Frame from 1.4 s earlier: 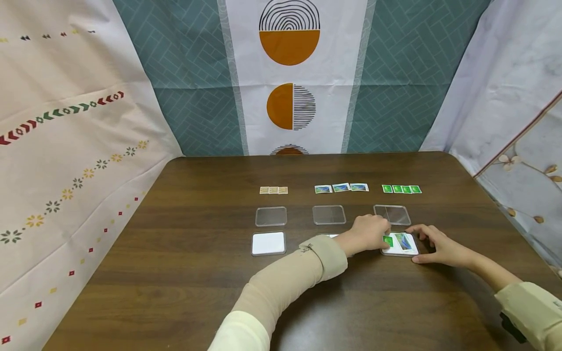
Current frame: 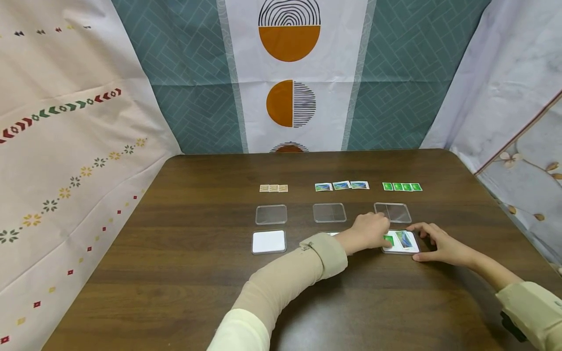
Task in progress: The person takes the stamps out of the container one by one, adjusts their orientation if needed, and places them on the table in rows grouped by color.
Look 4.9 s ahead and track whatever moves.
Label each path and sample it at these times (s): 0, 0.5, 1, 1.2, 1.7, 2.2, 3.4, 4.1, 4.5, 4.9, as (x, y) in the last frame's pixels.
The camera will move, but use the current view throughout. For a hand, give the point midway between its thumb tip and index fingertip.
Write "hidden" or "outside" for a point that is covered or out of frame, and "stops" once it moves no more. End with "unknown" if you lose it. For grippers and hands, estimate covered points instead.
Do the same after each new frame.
green stamp: (389, 240) (389, 240) (390, 240) (391, 239) (391, 239) (390, 237) (385, 224) (377, 207) (379, 195) (381, 181)
left hand: (386, 243) (385, 243) (387, 242) (386, 242) (388, 240) (387, 239) (384, 224) (376, 206) (377, 195) (379, 182)

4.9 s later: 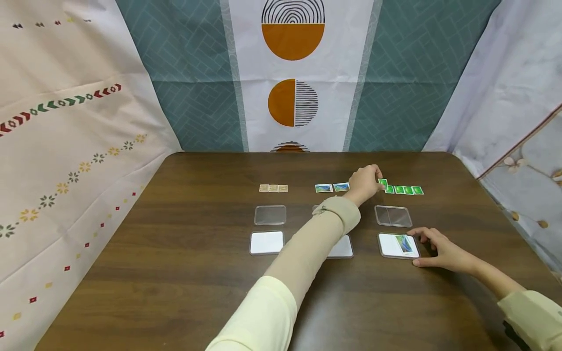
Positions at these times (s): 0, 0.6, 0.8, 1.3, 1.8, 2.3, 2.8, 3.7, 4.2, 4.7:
green stamp: (383, 183) (376, 194) (376, 194) (376, 194) (378, 194) (377, 192) stops
left hand: (381, 185) (379, 182) (377, 183) (372, 190) (374, 188) (374, 188) (373, 189) (376, 192) (387, 206) (390, 213)

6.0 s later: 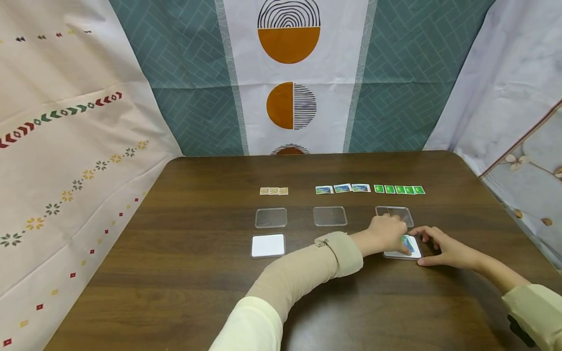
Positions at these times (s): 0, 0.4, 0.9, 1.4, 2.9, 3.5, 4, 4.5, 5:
blue landscape stamp: (408, 246) (408, 245) (408, 243) (407, 244) (395, 245) (368, 228) (342, 212) (316, 199) (301, 187)
left hand: (406, 247) (408, 247) (407, 247) (403, 240) (391, 241) (363, 226) (337, 210) (310, 197) (295, 186)

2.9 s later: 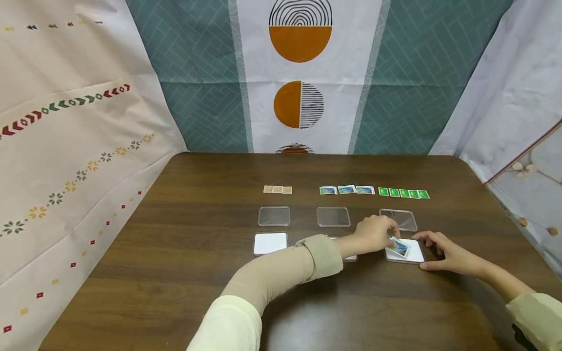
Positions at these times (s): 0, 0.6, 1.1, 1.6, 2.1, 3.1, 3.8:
blue landscape stamp: (400, 248) (373, 230) (348, 213) (321, 199) (306, 187) (309, 185) hidden
left hand: (396, 244) (368, 228) (343, 211) (315, 197) (301, 186) (304, 182) unknown

